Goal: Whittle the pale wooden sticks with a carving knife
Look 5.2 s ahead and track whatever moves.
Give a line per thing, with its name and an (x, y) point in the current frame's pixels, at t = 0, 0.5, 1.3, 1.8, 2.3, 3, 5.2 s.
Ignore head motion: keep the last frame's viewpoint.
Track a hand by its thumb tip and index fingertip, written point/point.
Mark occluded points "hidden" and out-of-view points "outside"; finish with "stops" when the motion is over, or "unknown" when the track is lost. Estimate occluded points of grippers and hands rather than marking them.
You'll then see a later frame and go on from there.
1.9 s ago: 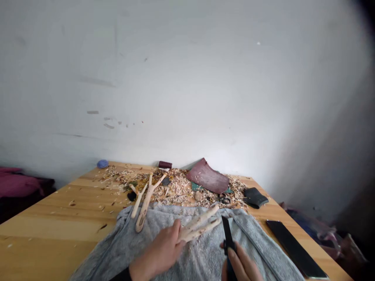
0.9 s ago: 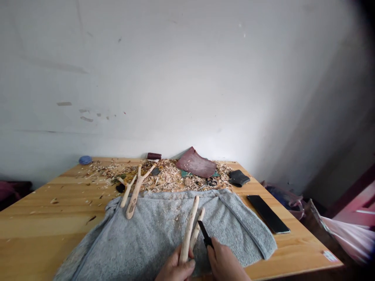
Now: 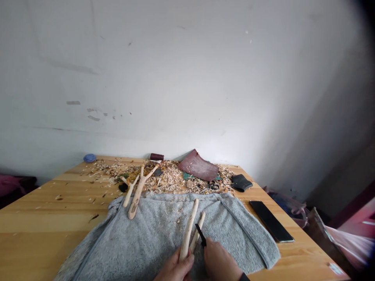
pale forked wooden stick: (185, 254) (183, 252) (184, 252) (183, 255) (176, 233) (168, 223) hidden
black utility knife: (205, 245) (204, 245) (206, 246) (212, 241) (210, 237) (206, 228) hidden
left hand: (192, 253)/(192, 262) (191, 252)/(190, 262) (190, 252)/(191, 261) (190, 253)/(190, 261) (182, 234)/(181, 218) (182, 233)/(192, 217) unknown

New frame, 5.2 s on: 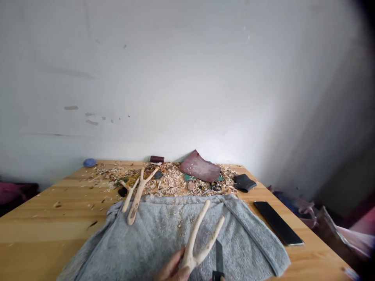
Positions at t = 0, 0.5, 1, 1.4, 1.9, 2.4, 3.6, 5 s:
pale forked wooden stick: hidden hidden (180, 251) (179, 241) (177, 239) (177, 236) (177, 235) (175, 232)
black utility knife: hidden (225, 257) (222, 251) (217, 245) (215, 246) (214, 245) (214, 240) (212, 240)

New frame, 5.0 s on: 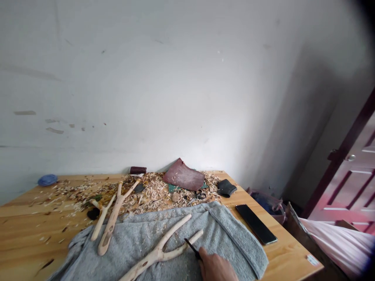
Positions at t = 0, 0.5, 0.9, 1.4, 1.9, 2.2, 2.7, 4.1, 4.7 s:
pale forked wooden stick: (157, 254) (157, 254) (157, 254) (163, 259) (164, 255) (164, 255) (165, 255) (164, 251) (164, 250)
black utility knife: (198, 255) (198, 255) (198, 256) (199, 255) (200, 257) (199, 258) (199, 256) (196, 255) (204, 247)

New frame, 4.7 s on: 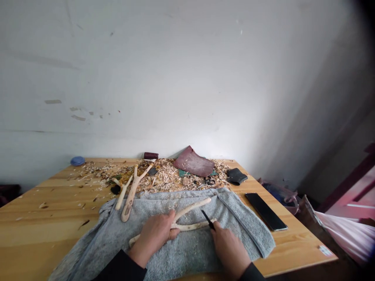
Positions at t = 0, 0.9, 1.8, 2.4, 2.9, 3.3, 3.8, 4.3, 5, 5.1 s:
black utility knife: (212, 225) (205, 228) (205, 228) (201, 227) (199, 229) (200, 226) (208, 230) (205, 232) stops
right hand: (215, 233)/(211, 230) (211, 232)/(208, 234) (211, 230)/(207, 230) (214, 237)/(205, 233) (212, 235)/(205, 235) (212, 233)/(206, 230) (212, 237)/(210, 239) stops

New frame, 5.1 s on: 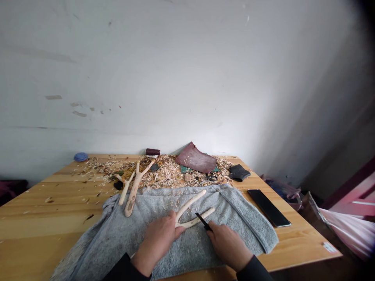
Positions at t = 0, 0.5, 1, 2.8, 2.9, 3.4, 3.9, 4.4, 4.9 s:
black utility knife: (207, 226) (204, 224) (199, 222) (209, 229) (209, 229) (208, 228) (210, 222) (210, 230) (206, 228)
left hand: (181, 228)/(175, 223) (181, 227)/(177, 224) (180, 227)/(176, 222) (174, 231)/(174, 224) stops
right hand: (211, 231)/(209, 233) (210, 228)/(207, 230) (211, 231)/(209, 229) (210, 233)/(206, 238) (211, 234)/(207, 237) (209, 231)/(205, 233) (207, 224)/(203, 230) (210, 231)/(208, 240) (207, 230)/(204, 238)

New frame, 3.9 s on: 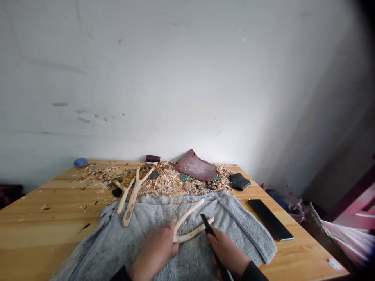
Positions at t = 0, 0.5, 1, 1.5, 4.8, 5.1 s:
black utility knife: (210, 233) (210, 242) (206, 240) (205, 243) hidden (205, 245)
right hand: (207, 235)/(203, 242) (210, 243)/(208, 253) (207, 241)/(204, 250) (205, 252)/(202, 257) unknown

